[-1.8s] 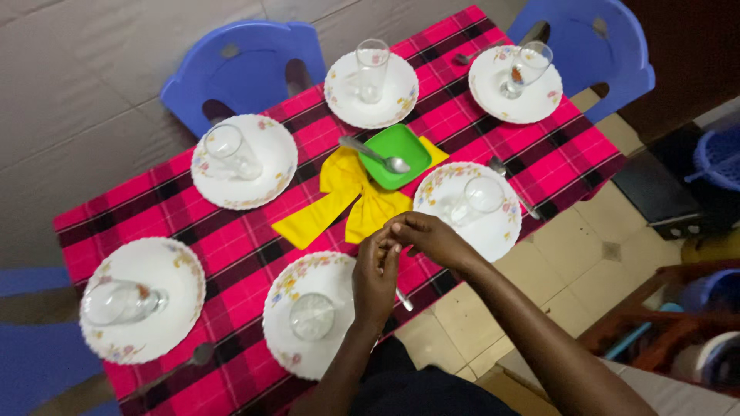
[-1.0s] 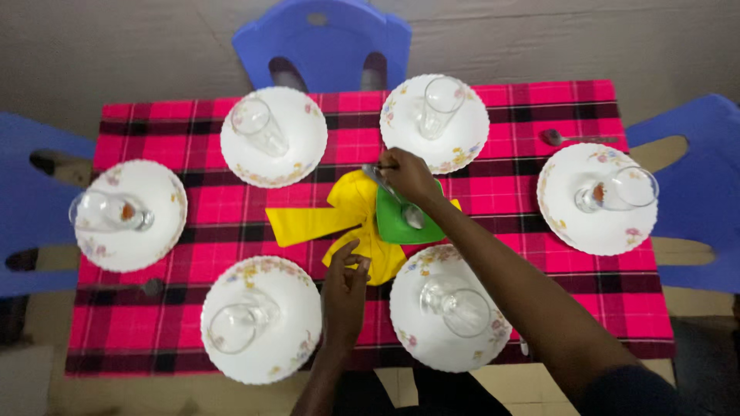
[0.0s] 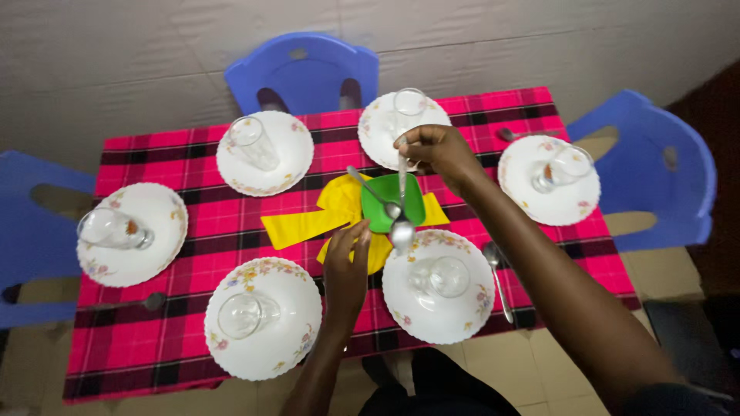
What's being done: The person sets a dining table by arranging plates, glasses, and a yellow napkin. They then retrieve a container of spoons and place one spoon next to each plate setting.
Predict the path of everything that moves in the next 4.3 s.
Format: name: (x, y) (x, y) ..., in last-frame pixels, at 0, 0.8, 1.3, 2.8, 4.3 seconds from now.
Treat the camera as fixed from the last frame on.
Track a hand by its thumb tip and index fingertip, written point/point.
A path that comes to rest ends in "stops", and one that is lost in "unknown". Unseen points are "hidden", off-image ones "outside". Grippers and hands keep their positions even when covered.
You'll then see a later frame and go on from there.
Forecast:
metal spoon: (402, 202) (409, 183) (459, 166) (474, 127) (466, 134)
left hand: (366, 234)/(366, 222) (419, 192)/(421, 189) (480, 163)/(477, 167) (447, 187)/(439, 187) (393, 223)/(392, 218)
right hand: (404, 150)/(400, 148) (457, 196)/(451, 213) (504, 196)/(503, 213) (483, 151)/(481, 160) (390, 165)/(385, 161)

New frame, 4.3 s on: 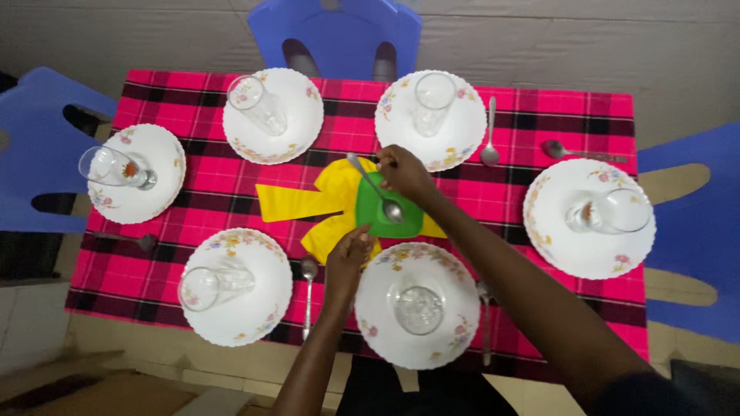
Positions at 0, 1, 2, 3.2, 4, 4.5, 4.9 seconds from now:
green square bowl: (388, 206) (388, 206) (388, 206) (388, 206) (388, 206) (377, 183) (326, 204)
metal spoon: (375, 188) (303, 171) (311, 135) (348, 110) (330, 114) stops
left hand: (364, 236)/(369, 227) (307, 208)/(313, 197) (300, 184)/(294, 178) (321, 212)/(314, 204) (339, 211)/(335, 199) (343, 198)/(346, 190) (276, 217)/(287, 205)
right hand: (382, 164)/(378, 158) (316, 131)/(315, 134) (328, 177)/(324, 190) (355, 139)/(350, 147) (380, 112)/(393, 119) (409, 171)/(409, 175) (375, 187)/(377, 192)

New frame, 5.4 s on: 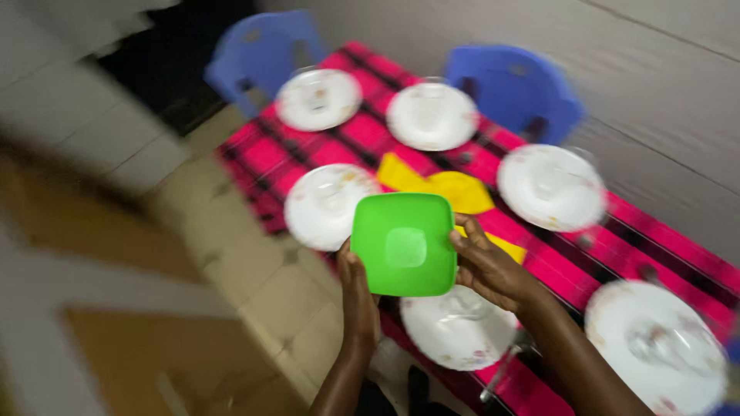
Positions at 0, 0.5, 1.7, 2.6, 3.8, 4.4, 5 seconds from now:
green square bowl: (404, 244) (104, 377) outside hidden hidden hidden hidden
metal spoon: (386, 223) (386, 223) (386, 223) (386, 223) (386, 223) (388, 258) (390, 238)
left hand: (346, 254)/(358, 231) outside outside (292, 339)/(301, 316) (296, 189)/(296, 184) (307, 187)/(317, 194) (312, 182)/(322, 190)
right hand: (455, 229)/(439, 218) (123, 316)/(116, 325) outside (405, 282)/(386, 282) (383, 242)/(395, 239) (376, 245)/(384, 245) (383, 246)/(387, 249)

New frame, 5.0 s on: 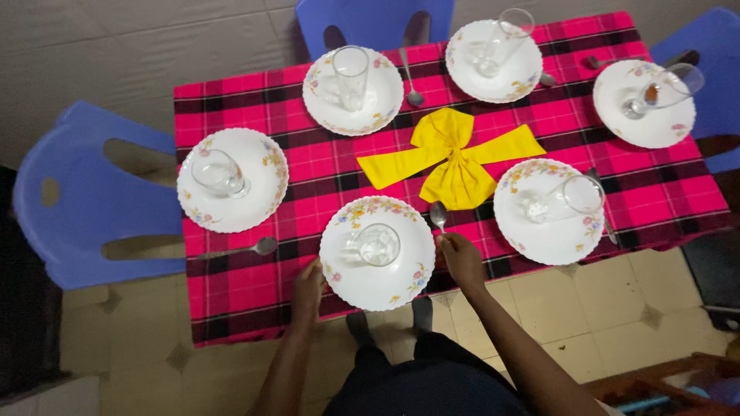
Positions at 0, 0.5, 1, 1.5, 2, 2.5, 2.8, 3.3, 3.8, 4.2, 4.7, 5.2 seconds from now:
metal spoon: (442, 231) (438, 232) (437, 230) (423, 246) stops
left hand: (317, 263)/(328, 257) (314, 270)/(321, 268) (329, 262)/(329, 271) (334, 259)/(327, 272) (336, 257)/(332, 271) (344, 257)/(335, 273) (308, 269)/(306, 278) (268, 245)/(280, 236) (471, 265)/(476, 235) (490, 246)/(465, 240) (493, 240)/(489, 235) (487, 276)/(479, 272)
right hand: (440, 242)/(441, 240) (442, 250)/(449, 248) (440, 250)/(448, 248) (438, 250)/(443, 252) (445, 234)/(444, 245) (439, 242)/(438, 245) (441, 239)/(440, 246) (470, 241)/(461, 245) (607, 251)/(594, 256) (598, 238)/(595, 243) (608, 243)/(603, 244) (653, 230)/(649, 229)

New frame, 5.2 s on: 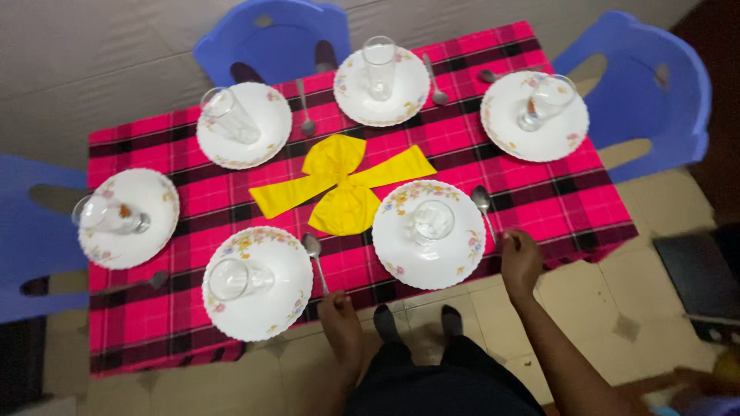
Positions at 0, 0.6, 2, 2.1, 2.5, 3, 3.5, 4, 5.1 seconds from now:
metal spoon: (318, 265) (316, 254) (333, 257) (333, 258) (330, 258) (327, 255) stops
left hand: (346, 294)/(340, 290) (331, 285)/(318, 283) (341, 295)/(332, 285) (343, 295)/(332, 284) (340, 294)/(331, 281) (339, 292)/(331, 281) (352, 296)/(347, 288) (389, 273)/(385, 265) (394, 279)/(393, 274)
right hand: (507, 235)/(508, 234) (521, 209)/(520, 207) (354, 294)/(335, 278) (355, 293)/(335, 277) (360, 292)/(335, 277) (359, 292)/(336, 276) (469, 245)/(469, 240) (485, 229)/(496, 231) (492, 225)/(502, 229)

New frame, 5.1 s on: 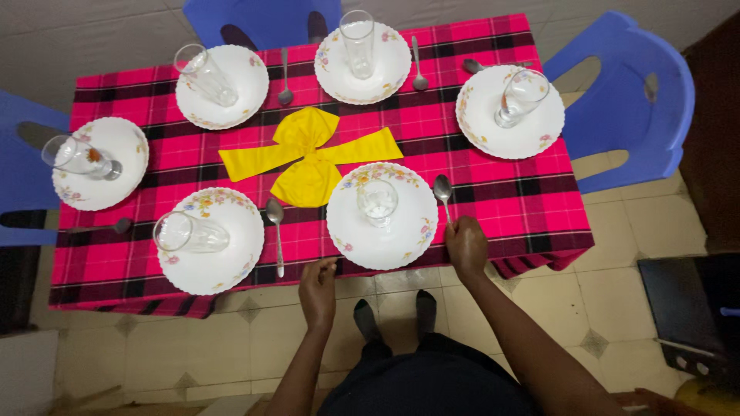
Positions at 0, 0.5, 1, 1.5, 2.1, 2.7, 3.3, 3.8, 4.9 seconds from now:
metal spoon: (446, 207) (447, 216) (447, 228) stops
left hand: (333, 265)/(334, 260) (319, 251)/(309, 242) (266, 255)/(276, 243) (251, 264)/(263, 253) (225, 284)/(242, 271) (246, 269)/(262, 258) (251, 269)/(266, 258) (255, 271)/(269, 261) (264, 261)/(279, 252)
right hand: (447, 225)/(457, 230) (454, 220)/(465, 229) (485, 201)/(466, 211) (488, 190)/(458, 198) (495, 186)/(463, 193) (514, 195)/(480, 199) (518, 201)/(484, 205) (517, 202)/(483, 206) (521, 214)/(491, 217)

